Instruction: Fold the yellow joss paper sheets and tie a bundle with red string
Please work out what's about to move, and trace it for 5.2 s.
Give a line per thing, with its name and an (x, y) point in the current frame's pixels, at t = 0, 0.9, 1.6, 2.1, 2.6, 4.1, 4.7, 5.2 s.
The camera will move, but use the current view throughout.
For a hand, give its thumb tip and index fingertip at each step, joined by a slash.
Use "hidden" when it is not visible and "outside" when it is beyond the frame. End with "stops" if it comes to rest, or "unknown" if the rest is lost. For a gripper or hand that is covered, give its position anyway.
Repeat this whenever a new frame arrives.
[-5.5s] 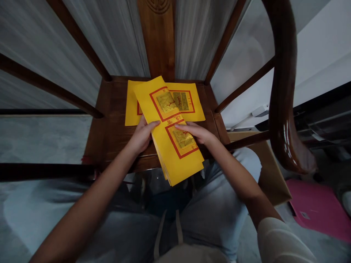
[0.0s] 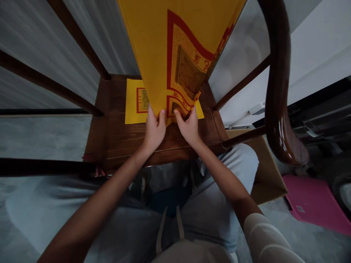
stack of folded yellow joss paper: (173, 77) (176, 80) (172, 79) (172, 81) (172, 78) (167, 130) (159, 127) (159, 131)
left hand: (168, 107)/(159, 96) (167, 112)/(160, 101) (166, 114)/(159, 104) (164, 117)/(156, 106) (168, 121)/(159, 111) (159, 133)/(158, 131) (125, 136)/(115, 106) (86, 108)/(119, 110)

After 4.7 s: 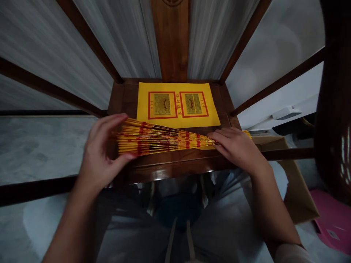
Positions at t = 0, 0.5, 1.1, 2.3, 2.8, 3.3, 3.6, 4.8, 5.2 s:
stack of folded yellow joss paper: (173, 139) (173, 143) (180, 138) (181, 136) (179, 142) (176, 165) (172, 148) (176, 151) (176, 150)
left hand: (135, 151)/(125, 116) (94, 120)/(130, 118) (150, 167)/(136, 126) (172, 142)/(175, 139) (177, 147)/(175, 140) (172, 163)/(170, 160) (175, 147)/(180, 131) (185, 141)/(191, 138) (185, 142)/(193, 134)
right hand: (215, 142)/(207, 141) (216, 142)/(206, 140) (212, 138)/(205, 136) (263, 116)/(239, 106) (278, 108)/(246, 113) (233, 102)/(222, 123) (216, 113)/(212, 126) (215, 142)/(212, 143) (217, 140)/(212, 141)

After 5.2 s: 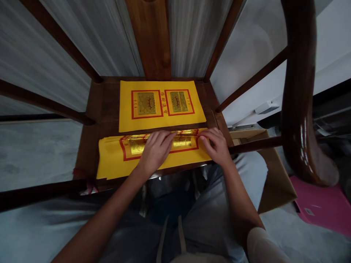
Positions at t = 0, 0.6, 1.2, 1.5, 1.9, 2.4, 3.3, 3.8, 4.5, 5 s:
right hand: (201, 137)/(197, 139) (199, 137)/(193, 133) (197, 138)/(192, 131) (201, 139)/(194, 137) (200, 136)/(194, 132) (204, 136)/(197, 133) (203, 134)/(198, 132) (203, 135)/(198, 137) (203, 135)/(198, 135) (202, 135)/(196, 130)

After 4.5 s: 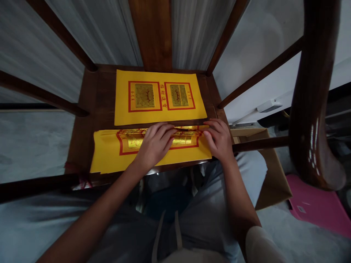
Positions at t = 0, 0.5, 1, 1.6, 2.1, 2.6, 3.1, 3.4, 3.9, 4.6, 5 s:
right hand: (203, 132)/(198, 132) (202, 132)/(196, 126) (207, 131)/(202, 134) (202, 133)/(199, 129) (212, 127)/(202, 124) (207, 130)/(200, 126) (211, 129)/(203, 131) (213, 125)/(200, 126) (218, 124)/(201, 132) (218, 125)/(205, 131) (224, 121)/(206, 126)

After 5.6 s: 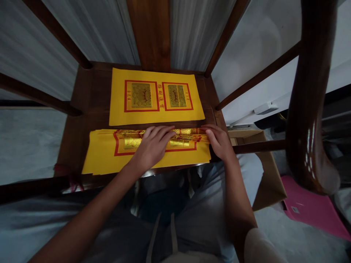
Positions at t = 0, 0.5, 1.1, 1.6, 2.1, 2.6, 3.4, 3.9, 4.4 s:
right hand: (206, 130)/(199, 131) (209, 132)/(201, 133) (207, 130)/(199, 127) (208, 130)/(201, 132) (213, 127)/(202, 129) (210, 128)/(201, 130) (208, 128)/(200, 129) (220, 125)/(207, 133) (208, 128)/(199, 128)

